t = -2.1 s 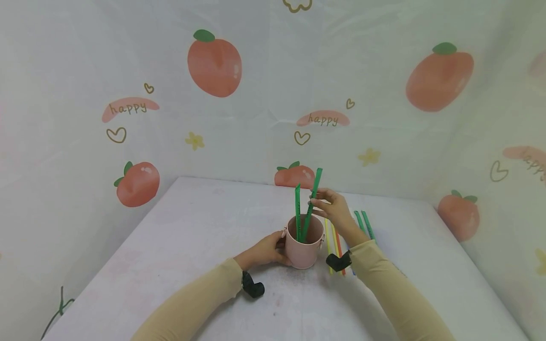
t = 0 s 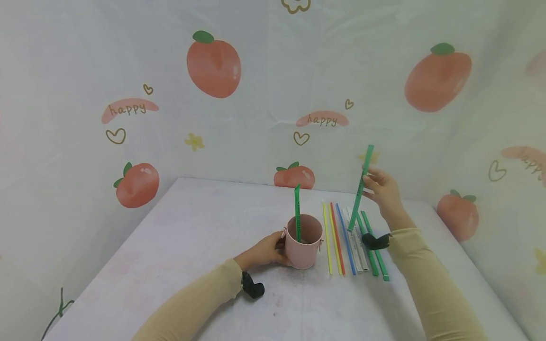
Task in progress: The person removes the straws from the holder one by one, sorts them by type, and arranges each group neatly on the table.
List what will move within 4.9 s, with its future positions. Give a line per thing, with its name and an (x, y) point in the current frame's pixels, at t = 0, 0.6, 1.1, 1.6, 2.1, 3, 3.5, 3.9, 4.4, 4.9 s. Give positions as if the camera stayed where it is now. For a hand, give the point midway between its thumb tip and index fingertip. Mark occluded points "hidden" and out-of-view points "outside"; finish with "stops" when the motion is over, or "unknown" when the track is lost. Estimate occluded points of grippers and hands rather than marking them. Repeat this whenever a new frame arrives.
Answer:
green wrapped straw: (361, 189) (371, 203) (377, 218) (383, 231) (381, 241) stops
right hand: (361, 172) (371, 186) (376, 198) (380, 214) (377, 225) stops

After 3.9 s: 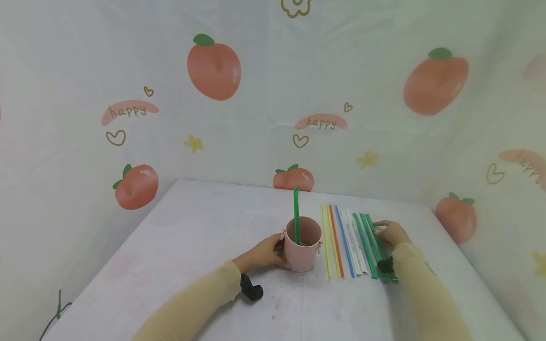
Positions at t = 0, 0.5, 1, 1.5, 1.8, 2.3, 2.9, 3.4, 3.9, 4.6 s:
right hand: (376, 233) (376, 232) (376, 232) (377, 231) (377, 230) (361, 213) (328, 197) (311, 199) (298, 208) (293, 213)

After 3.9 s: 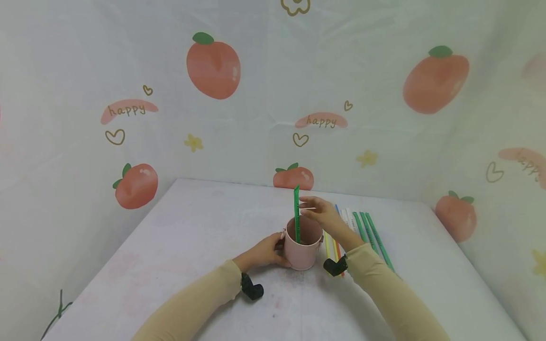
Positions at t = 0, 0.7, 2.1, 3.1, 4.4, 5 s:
green wrapped straw: (297, 220) (297, 220) (301, 218) (343, 182) (382, 215) (392, 230)
right hand: (298, 207) (294, 212) (299, 209) (346, 169) (381, 198) (390, 218)

